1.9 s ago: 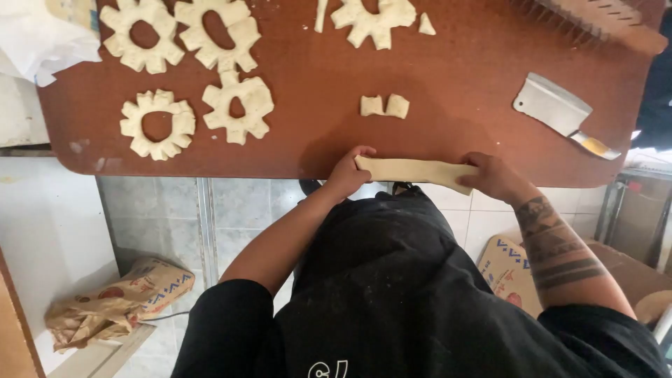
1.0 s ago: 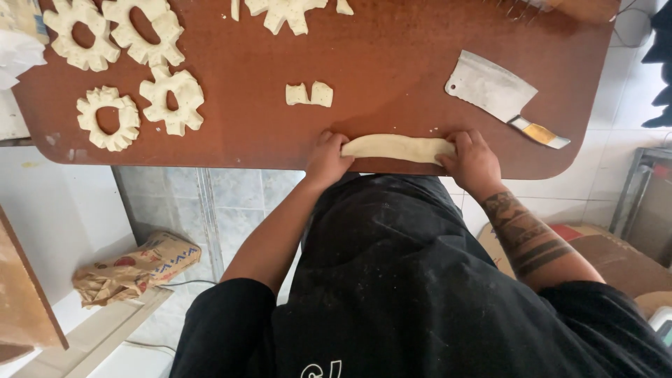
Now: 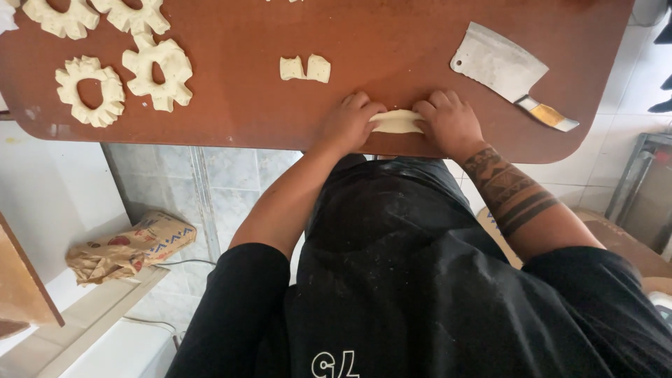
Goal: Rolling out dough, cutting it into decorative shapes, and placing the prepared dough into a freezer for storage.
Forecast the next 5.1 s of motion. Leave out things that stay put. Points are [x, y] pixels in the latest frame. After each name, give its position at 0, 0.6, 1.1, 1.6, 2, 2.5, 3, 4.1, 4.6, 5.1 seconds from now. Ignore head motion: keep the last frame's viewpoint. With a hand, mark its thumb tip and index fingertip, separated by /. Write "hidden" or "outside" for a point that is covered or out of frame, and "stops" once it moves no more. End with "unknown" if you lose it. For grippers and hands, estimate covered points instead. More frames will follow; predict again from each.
steel cleaver with yellow handle: [506, 69] [506, 69] [506, 69] [506, 69] [506, 69] [506, 69] [502, 72] [386, 184] [344, 166] [338, 158]
left hand: [377, 125]/[382, 111] [365, 128]/[377, 115] [368, 147]/[377, 119] [382, 152]/[399, 119] [403, 144]/[428, 125] [350, 130]/[351, 125] [342, 137]/[340, 115] [342, 123]/[345, 117] [331, 120]/[330, 121] [327, 128]/[334, 122]
right hand: [420, 127]/[423, 111] [426, 142]/[416, 117] [407, 144]/[419, 124] [418, 138]/[425, 111] [411, 174]/[436, 131] [431, 167]/[455, 124] [517, 122]/[544, 116] [383, 220]/[367, 230] [350, 204]/[362, 176] [345, 200]/[352, 168]

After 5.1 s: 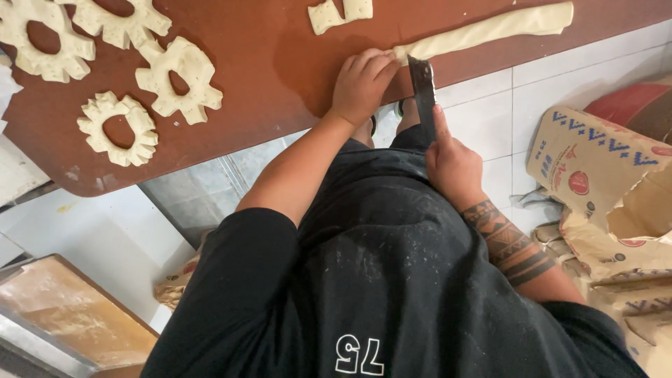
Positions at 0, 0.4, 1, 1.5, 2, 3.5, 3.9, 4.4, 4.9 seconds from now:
long dough strip shaped into a notched ring: [481, 31] [480, 31] [486, 32] [484, 32] [480, 36] [463, 37] [459, 41] stops
steel cleaver with yellow handle: [424, 100] [420, 99] [456, 94] [473, 91] [509, 90] outside outside stops
left hand: [390, 72]/[400, 60] [386, 66]/[398, 63] [406, 64]/[406, 63] [405, 63]/[409, 58] [404, 65]/[409, 57] [400, 68]/[392, 45] [349, 136]/[338, 128] [350, 117]/[340, 112] outside/[367, 15]
right hand: [437, 148]/[438, 108] [434, 152]/[434, 102] [459, 146]/[470, 99] [480, 146]/[483, 93] [511, 143]/[525, 91] outside outside outside [627, 13]/outside

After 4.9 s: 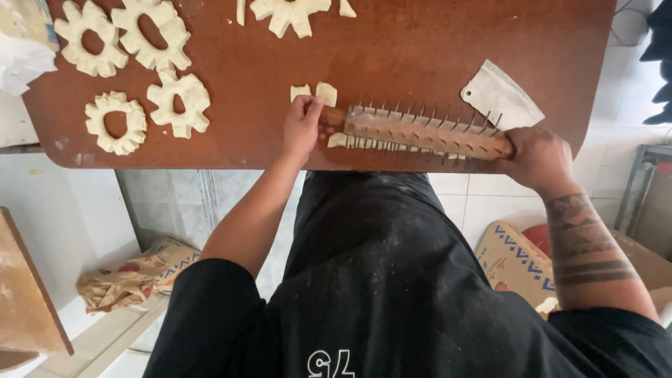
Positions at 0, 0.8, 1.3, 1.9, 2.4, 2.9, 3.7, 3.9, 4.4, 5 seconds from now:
spiked wooden rolling pin: [422, 131] [415, 133] [417, 130] [418, 135] [473, 43] [475, 27] stops
left hand: [320, 97]/[320, 107] [309, 107]/[311, 110] [308, 106]/[310, 109] [313, 110]/[314, 115] [360, 29]/[354, 24] [354, 145]/[340, 137] [394, 122]/[396, 115] [393, 124]/[397, 123] [397, 124]/[402, 123] [404, 140]/[399, 135]
right hand: [490, 162]/[511, 154] [500, 153]/[505, 137] [499, 153]/[506, 136] [482, 164]/[504, 144] [564, 59]/[567, 39] [452, 163]/[468, 146] [421, 129]/[421, 127] [415, 134]/[411, 126] [408, 125]/[419, 125] [406, 115]/[409, 103]

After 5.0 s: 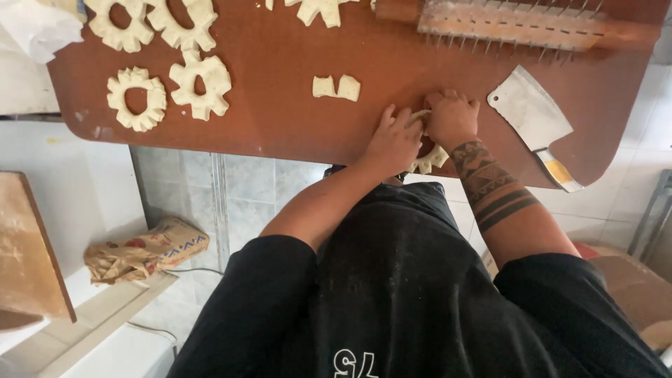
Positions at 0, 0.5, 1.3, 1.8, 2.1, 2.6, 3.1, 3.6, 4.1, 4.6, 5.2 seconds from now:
long dough strip shaped into a notched ring: [426, 149] [407, 151] [265, 101] [235, 54] stops
thin dough offcut: [269, 4] [269, 4] [269, 4] [269, 4] outside [237, 202] [254, 265] [177, 284] [172, 310] [104, 316] hidden
small triangular dough scrap: [373, 4] [373, 4] [373, 4] [373, 4] [373, 4] [370, 8] [291, 136] [224, 244] [208, 265] [132, 279] hidden
left hand: [422, 144]/[417, 138] [384, 163]/[375, 124] [223, 92]/[225, 61] outside outside [222, 193]/[240, 190] [244, 266]/[259, 257] [163, 296]/[162, 282] [158, 348]/[161, 328] outside outside
right hand: [425, 119]/[430, 107] [414, 141]/[415, 132] [273, 87]/[276, 80] [312, 121]/[324, 118] [325, 124]/[330, 120] [351, 2]/outside outside [176, 259]/[191, 268] [158, 305]/[168, 305] [115, 314]/[105, 312] [106, 370]/[111, 361]

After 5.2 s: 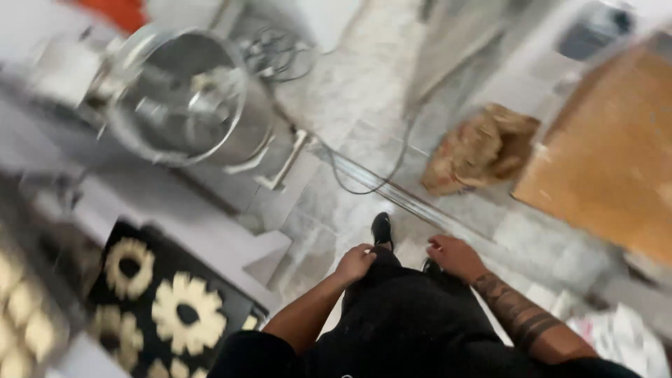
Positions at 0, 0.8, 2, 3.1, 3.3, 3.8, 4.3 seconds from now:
left hand: [375, 253]/[372, 247] outside/[527, 369] outside outside outside outside outside
right hand: [428, 248]/[429, 240] outside outside unknown

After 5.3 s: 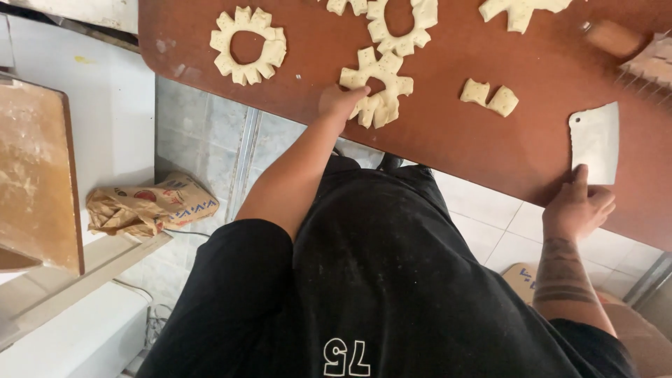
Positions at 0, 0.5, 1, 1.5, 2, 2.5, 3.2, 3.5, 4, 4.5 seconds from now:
steel cleaver with yellow handle: [594, 147] [596, 150] [592, 148] [573, 147] outside outside outside outside outside [382, 81]
gear-shaped dough ring with wide teeth: [376, 86] [366, 79] [330, 49] [316, 47] stops
left hand: [369, 88]/[353, 93] [354, 76]/[344, 70] [300, 41]/[298, 26] [250, 151]/[249, 144] [264, 182]/[263, 180] [325, 271]/[323, 272] [322, 254]/[319, 252] [334, 261]/[332, 261] [321, 241]/[321, 239] [306, 236]/[303, 234]
right hand: [571, 188]/[580, 168] [573, 194]/[576, 178] [563, 194]/[570, 176] [557, 182]/[572, 171] outside outside outside outside outside [408, 100]/[397, 63]

